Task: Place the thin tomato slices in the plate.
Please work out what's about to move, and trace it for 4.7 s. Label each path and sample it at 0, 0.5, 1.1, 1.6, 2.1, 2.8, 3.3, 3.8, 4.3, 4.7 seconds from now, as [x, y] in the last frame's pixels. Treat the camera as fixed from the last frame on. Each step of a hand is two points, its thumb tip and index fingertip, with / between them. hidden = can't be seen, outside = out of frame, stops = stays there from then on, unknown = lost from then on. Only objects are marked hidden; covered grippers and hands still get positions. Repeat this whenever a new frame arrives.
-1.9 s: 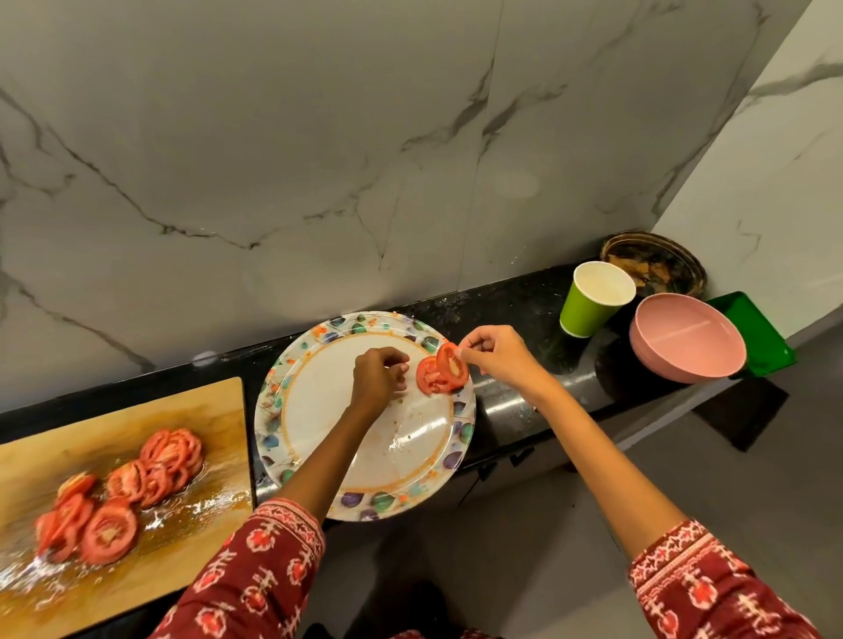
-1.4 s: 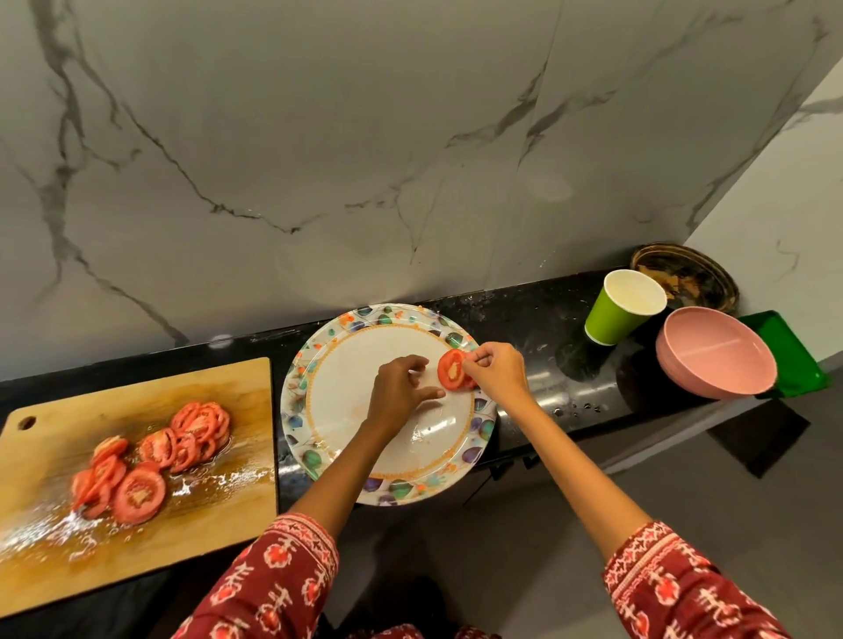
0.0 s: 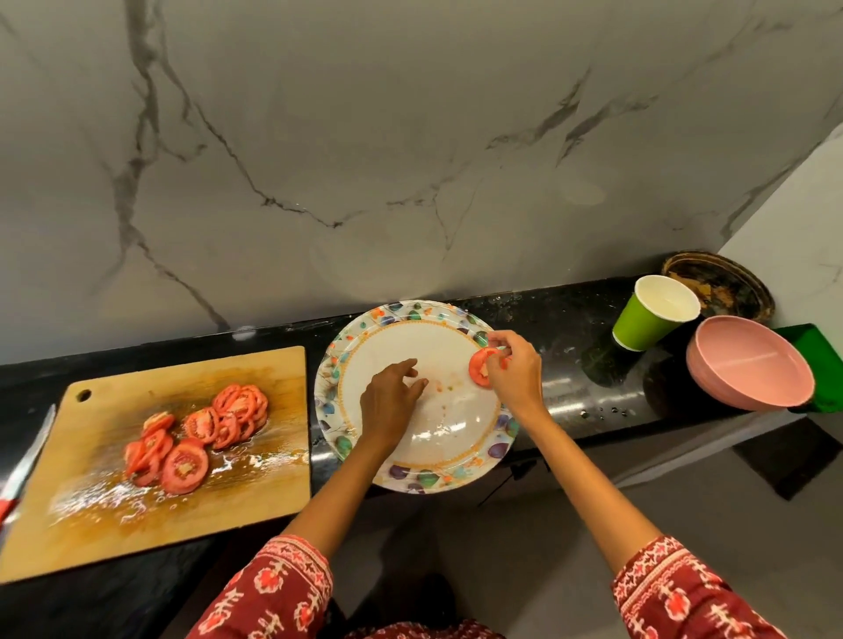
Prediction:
thin tomato ring: [184, 468] [184, 468] [184, 468] [175, 470] [126, 474] [106, 491] [191, 448] [356, 405] [427, 378] [437, 377]
thin hollow tomato slice: hidden hidden hidden hidden [152, 489] [184, 474] [242, 441] [435, 400] [484, 361] [487, 367]
left hand: [425, 378]/[413, 357] [217, 439]/[210, 414] [102, 469]/[104, 446] [111, 491]/[113, 466] [106, 486]/[110, 473] [84, 500]/[87, 490] [174, 455]/[172, 448] [341, 399]/[344, 397] [414, 370]/[414, 368] [426, 368]/[425, 364]
right hand: [496, 354]/[488, 339] [316, 396]/[313, 382] [201, 420]/[206, 407] [183, 474]/[180, 471] [118, 471]/[125, 462] [184, 475]/[190, 458] [251, 431]/[246, 437] [445, 398]/[445, 401] [496, 355]/[495, 357] [498, 364]/[499, 367]

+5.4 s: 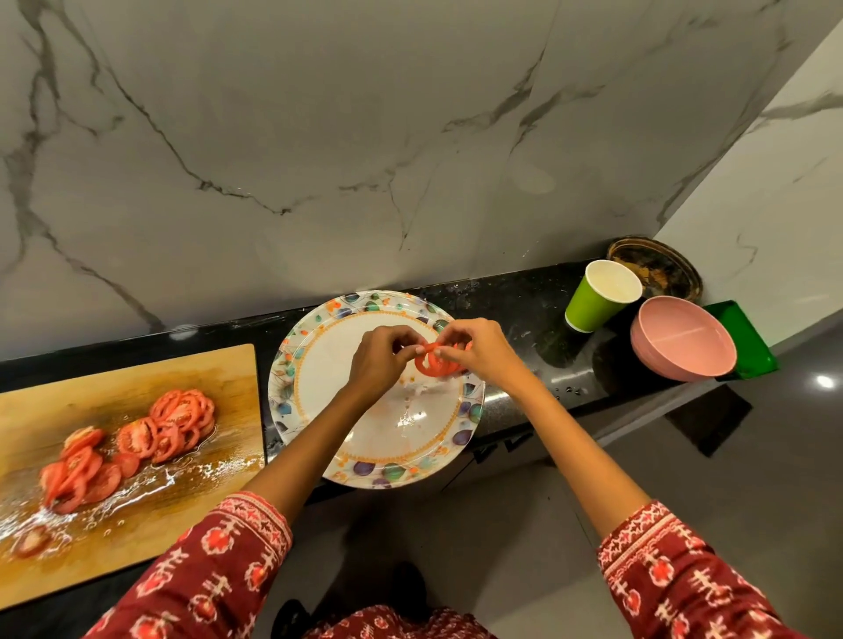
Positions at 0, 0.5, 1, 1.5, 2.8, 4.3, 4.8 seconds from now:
small stack of tomato slices: [444, 365] [444, 365] [461, 352] [463, 352] [463, 355] [443, 365] [443, 365]
left hand: [422, 344]/[421, 336] [428, 376]/[412, 339] [452, 375]/[429, 340] [454, 370]/[435, 331] [442, 374]/[421, 331] outside outside
right hand: [436, 349]/[437, 343] [450, 344]/[448, 344] [482, 351]/[479, 338] [455, 365]/[443, 330] [459, 370]/[452, 329] [187, 412]/[201, 390] [190, 408]/[191, 395]

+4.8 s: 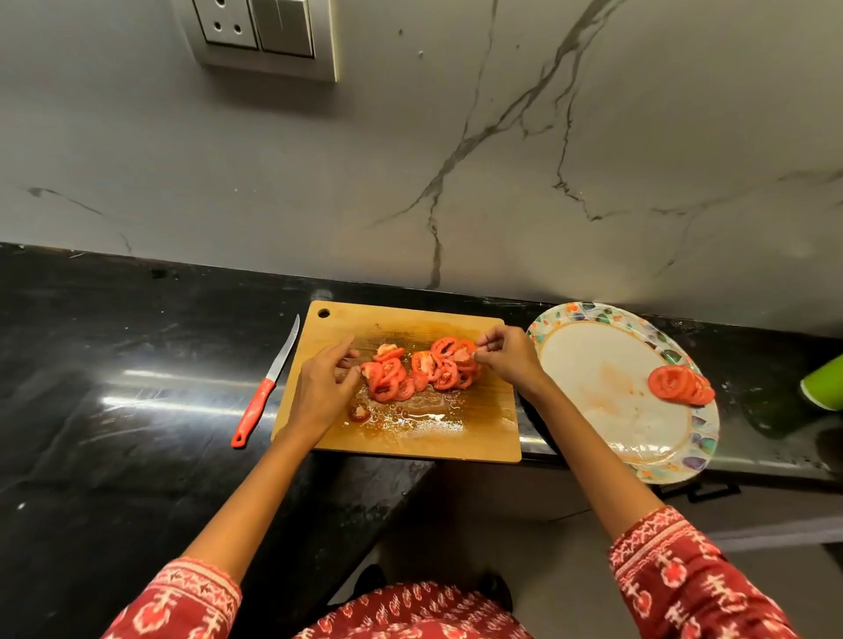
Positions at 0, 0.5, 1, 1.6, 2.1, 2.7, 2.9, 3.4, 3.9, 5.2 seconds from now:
thin juicy tomato slice: [465, 353] [419, 353] [367, 364] [359, 362] [421, 342] [603, 375] [610, 375] [616, 379] [673, 371] [657, 383]
hollow tomato ring: hidden [460, 361] [444, 353] [425, 367] [496, 356] [681, 382] [671, 382] [673, 382] [690, 390] [667, 383]
left hand: [357, 367]/[351, 332] [404, 346]/[405, 318] [363, 359]/[364, 342] [354, 365]/[360, 358] [417, 341]/[423, 332] [600, 371]/[601, 363] [608, 371]/[606, 363] [613, 375]/[611, 356] [661, 356]/[655, 322] [664, 399]/[640, 362]
right hand: [473, 355]/[475, 346] [431, 343]/[428, 322] [443, 338]/[444, 328] [426, 359]/[420, 349] [500, 351]/[502, 345] [698, 385]/[700, 376] [683, 377]/[683, 371] [680, 366]/[682, 363] [684, 370]/[683, 364] [723, 362]/[714, 356]

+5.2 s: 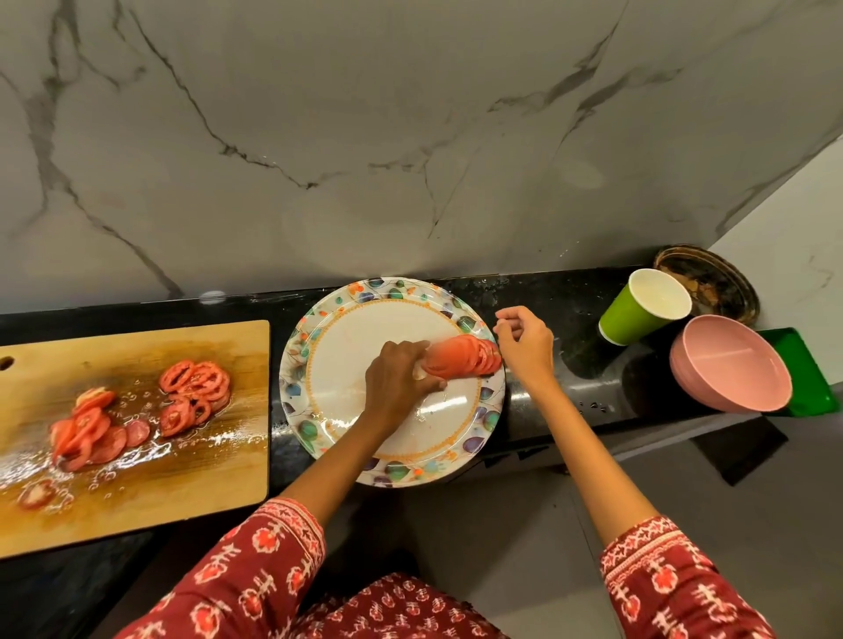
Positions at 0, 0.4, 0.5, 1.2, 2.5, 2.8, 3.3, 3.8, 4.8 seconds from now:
thin juicy tomato slice: [444, 358] [428, 355] [428, 354] [429, 344] [425, 361] [425, 362] [425, 362] [441, 363] [443, 355]
hollow tomato ring: [456, 356] [434, 350] [433, 348] [428, 334] stops
left hand: [447, 377]/[426, 338] [378, 377]/[370, 352] [344, 386]/[338, 361] [391, 359]/[390, 340] [407, 351]/[397, 332] [389, 356]/[382, 337] [378, 366]/[372, 348] [389, 373]/[387, 357] [451, 370]/[436, 334]
right hand: [503, 323]/[498, 317] [430, 331]/[429, 323] [410, 336]/[409, 321] [450, 321]/[442, 312] [424, 348]/[417, 335] [422, 344]/[417, 338] [423, 349]/[414, 339] [451, 356]/[437, 354] [463, 370]/[460, 331]

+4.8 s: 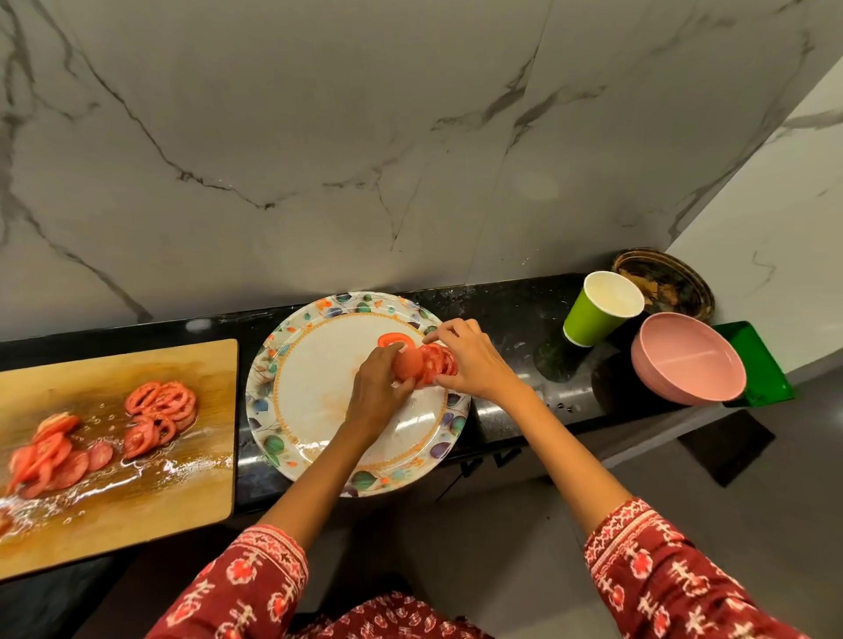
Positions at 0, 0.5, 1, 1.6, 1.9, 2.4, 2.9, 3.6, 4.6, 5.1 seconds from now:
small stack of tomato slices: [436, 364] [420, 369] [415, 371] [441, 364] [445, 364] [443, 365] stops
thin juicy tomato slice: [408, 364] [391, 366] [384, 374] [419, 366] [425, 364] [425, 367] [418, 372] [418, 372] hidden hidden
hollow tomato ring: [395, 343] [395, 343] [395, 343] [395, 343] [395, 343] [395, 343] [389, 344] [398, 346] [411, 375] [411, 375]
left hand: [417, 378]/[402, 344] [397, 382]/[385, 356] [388, 386]/[378, 360] [422, 386]/[410, 360] [428, 381]/[410, 343] [429, 386]/[412, 349] [348, 365]/[332, 340] [342, 370]/[337, 346] [363, 393]/[365, 366] [174, 425]/[171, 402]
right hand: [429, 377]/[425, 339] [412, 388]/[406, 349] [410, 369]/[412, 358] [451, 358]/[436, 337] [452, 383]/[437, 336] [441, 388]/[429, 344] [385, 344]/[369, 329] [405, 333]/[407, 328] [436, 333]/[436, 328] [260, 386]/[262, 379]

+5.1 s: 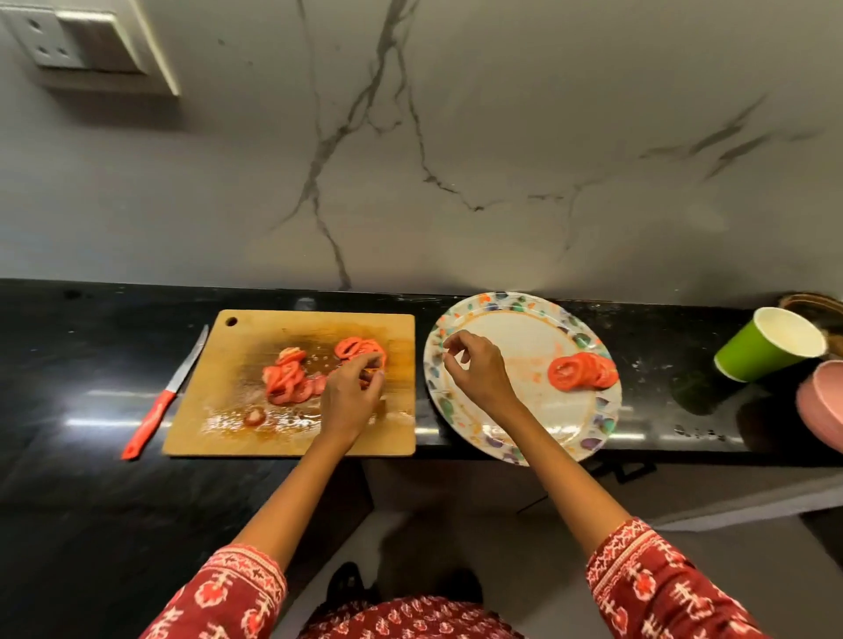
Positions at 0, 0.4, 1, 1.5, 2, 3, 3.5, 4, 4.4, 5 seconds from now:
thick tomato end slice: [291, 356] [291, 356] [284, 354] [281, 344] [250, 365] [225, 390] [274, 351] [439, 357] [494, 368] [502, 370]
small tomato piece: hidden hidden hidden hidden hidden [259, 367] [317, 340] [529, 355] [554, 373] [558, 372]
left hand: [381, 372]/[379, 354] [243, 371]/[243, 354] [216, 364]/[221, 347] [238, 348]/[242, 334] [238, 356]/[239, 350] [212, 388]/[214, 385] [263, 357]/[268, 352] [429, 355]/[434, 349] [483, 365]/[487, 360] [492, 366]/[494, 359]
right hand: [447, 354]/[448, 350] [344, 357]/[346, 351] [290, 349]/[285, 343] [289, 333]/[285, 336] [254, 354]/[250, 350] [261, 371]/[254, 366] [314, 346]/[312, 329] [539, 350]/[543, 344] [566, 372]/[567, 367] [566, 360]/[571, 350]

